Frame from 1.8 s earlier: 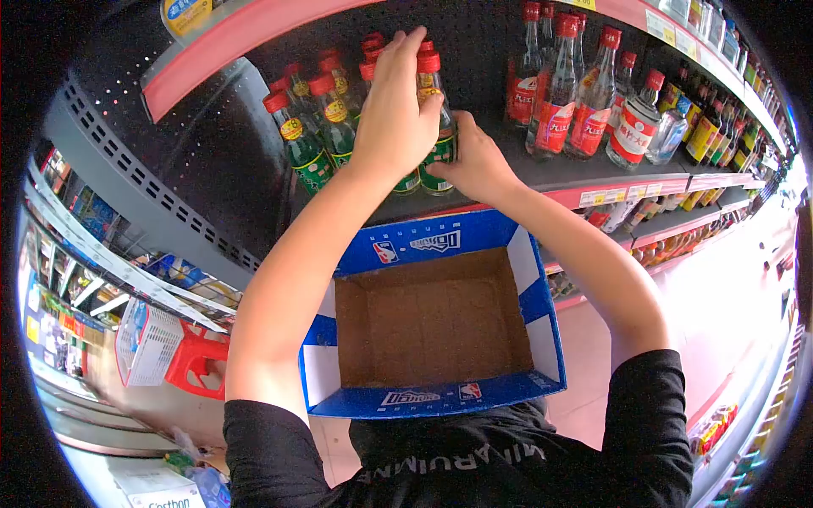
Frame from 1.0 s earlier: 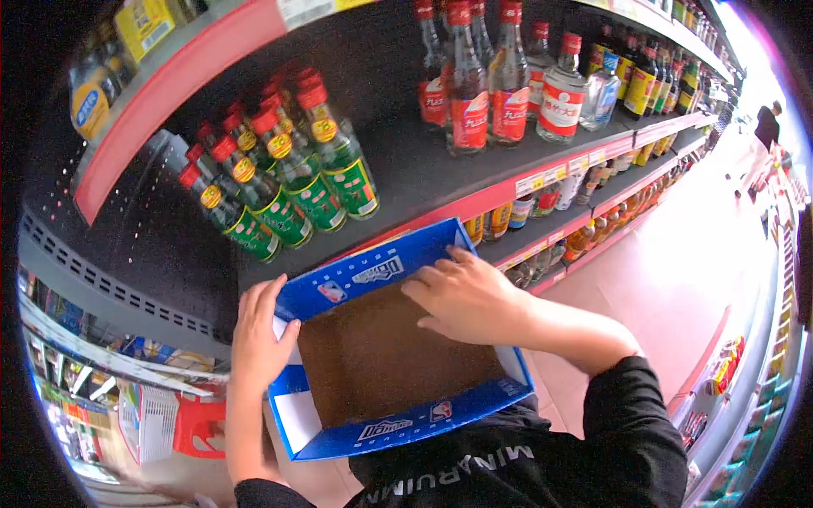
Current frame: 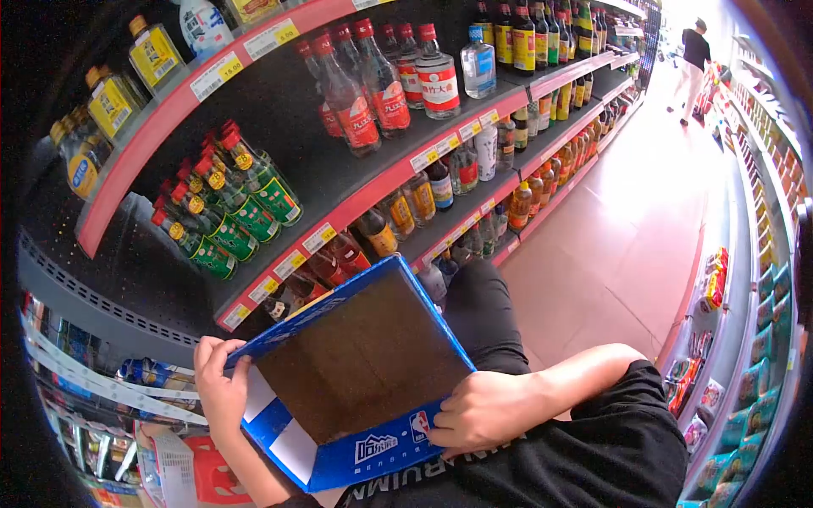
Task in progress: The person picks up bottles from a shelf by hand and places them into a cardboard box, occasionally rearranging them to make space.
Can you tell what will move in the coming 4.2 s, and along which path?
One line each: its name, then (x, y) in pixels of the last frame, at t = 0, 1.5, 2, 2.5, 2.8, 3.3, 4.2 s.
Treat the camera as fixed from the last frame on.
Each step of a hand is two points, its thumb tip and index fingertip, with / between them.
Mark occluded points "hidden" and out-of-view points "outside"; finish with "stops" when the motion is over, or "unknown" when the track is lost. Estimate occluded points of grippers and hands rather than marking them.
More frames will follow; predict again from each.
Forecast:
blue NBA cardboard box: (356, 375) hidden hidden (406, 271) (436, 305) (467, 297) (418, 309)
red plastic stool: hidden hidden hidden (555, 314) (520, 282) (525, 272) (504, 303)

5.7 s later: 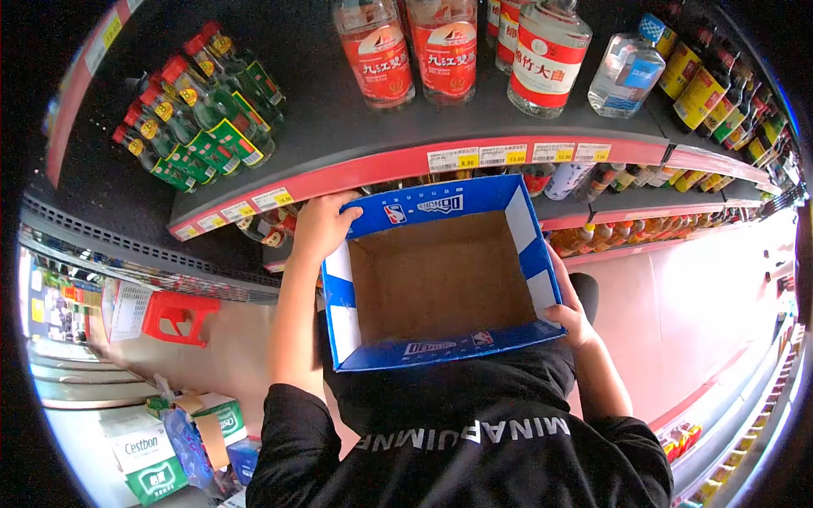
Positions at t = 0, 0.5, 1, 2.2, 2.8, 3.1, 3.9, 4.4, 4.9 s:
blue NBA cardboard box: (440, 277) (440, 301) (439, 281) (439, 358) (445, 316) (439, 310) (449, 305) (449, 316) (450, 301)
left hand: (359, 211)/(358, 198) (363, 238)/(360, 226) (375, 225)/(373, 216) (290, 260)/(298, 200) (451, 189)/(480, 161) (444, 183)/(495, 164) (468, 197)/(488, 179) (469, 195)/(486, 179) (429, 248)/(455, 199)
right hand: (550, 317)/(543, 243) (544, 344)/(543, 271) (531, 310)/(528, 256) (555, 396)/(573, 319) (490, 406)/(535, 357) (504, 414)/(514, 398) (508, 405)/(515, 386) (509, 319)/(535, 260) (529, 312)/(538, 257)

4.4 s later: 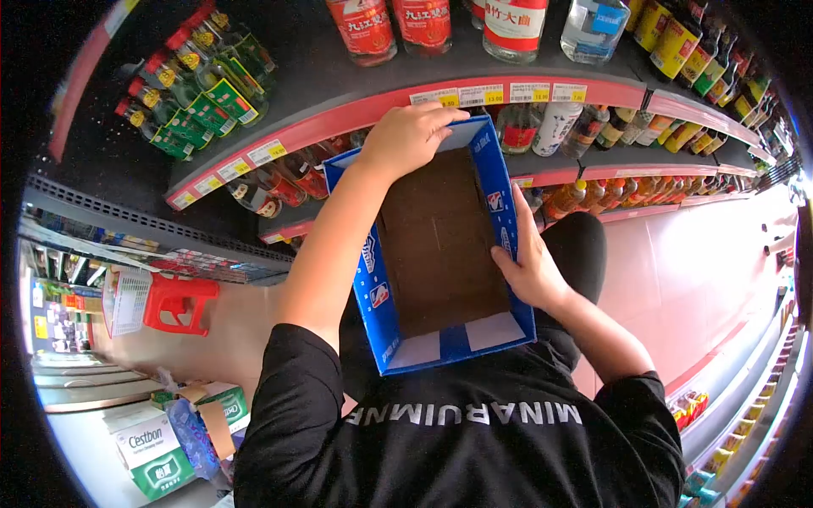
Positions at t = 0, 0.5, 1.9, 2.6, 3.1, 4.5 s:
blue NBA cardboard box: (438, 248) (437, 231) (433, 249) (440, 247) (446, 248) (438, 255)
clear bottle with red label and cap: (362, 23) (362, 23) (362, 23) (362, 23) (362, 23) (352, 1)
left hand: (450, 130)/(465, 114) (414, 178)/(435, 127) (345, 218)/(321, 161) (359, 216)/(368, 162) (359, 218)/(368, 161) (361, 222)/(370, 177)
right hand: (500, 250)/(519, 186) (520, 245)/(523, 187) (518, 250)/(528, 196) (522, 255)/(536, 199) (520, 252)/(537, 197) outside

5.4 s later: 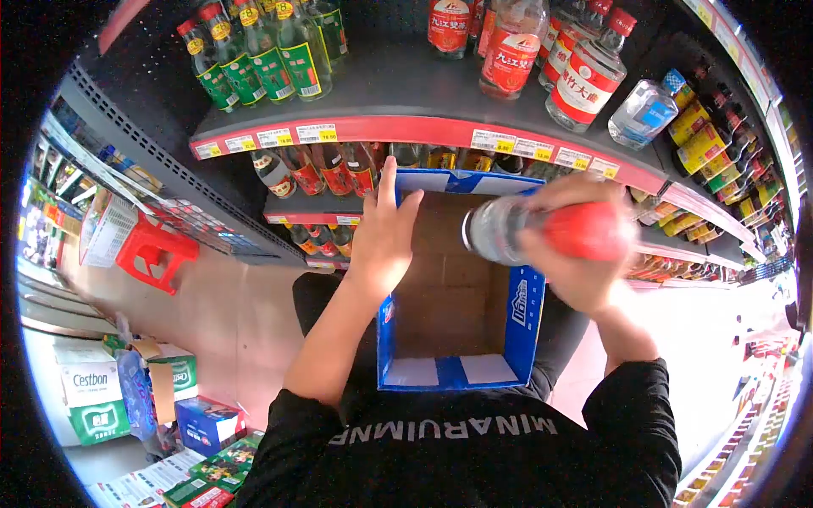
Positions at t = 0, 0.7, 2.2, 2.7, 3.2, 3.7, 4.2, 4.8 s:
clear bottle with red label and cap: (527, 231) (460, 328) (483, 337) (495, 343) stops
clear bottle with red label and cap: (513, 48) (513, 48) (509, 44) (533, 34) (492, 236) (458, 260) (446, 315) (439, 341)
clear bottle with red label and cap: hidden hidden hidden (654, 35) (519, 15) (509, 19) (588, 52) (502, 285)
left hand: (395, 232)/(416, 193) (394, 225)/(420, 192) outside outside (509, 236)/(491, 187) (469, 269)/(466, 234) (450, 322)/(457, 302) (438, 362)/(458, 349)
right hand: (517, 228)/(546, 201) (470, 351)/(462, 345) (484, 369)/(473, 357) (552, 241)/(547, 209) outside outside outside (468, 291)/(470, 273)

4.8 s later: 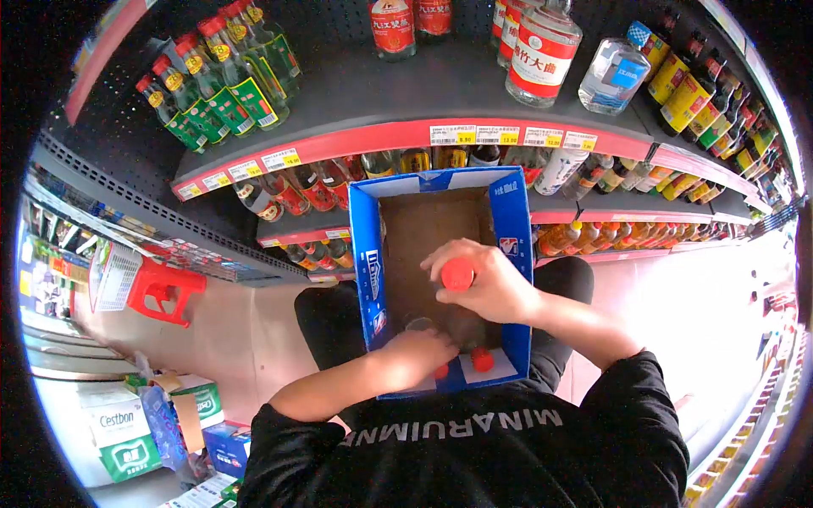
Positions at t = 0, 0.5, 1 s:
clear bottle with red label and cap: (457, 290) (456, 312) (457, 313)
left hand: (432, 365)/(451, 350) (421, 354)/(437, 327) (359, 37)/(359, 26)
right hand: (444, 294)/(442, 276) (457, 320)/(442, 310) (462, 328)/(452, 316)

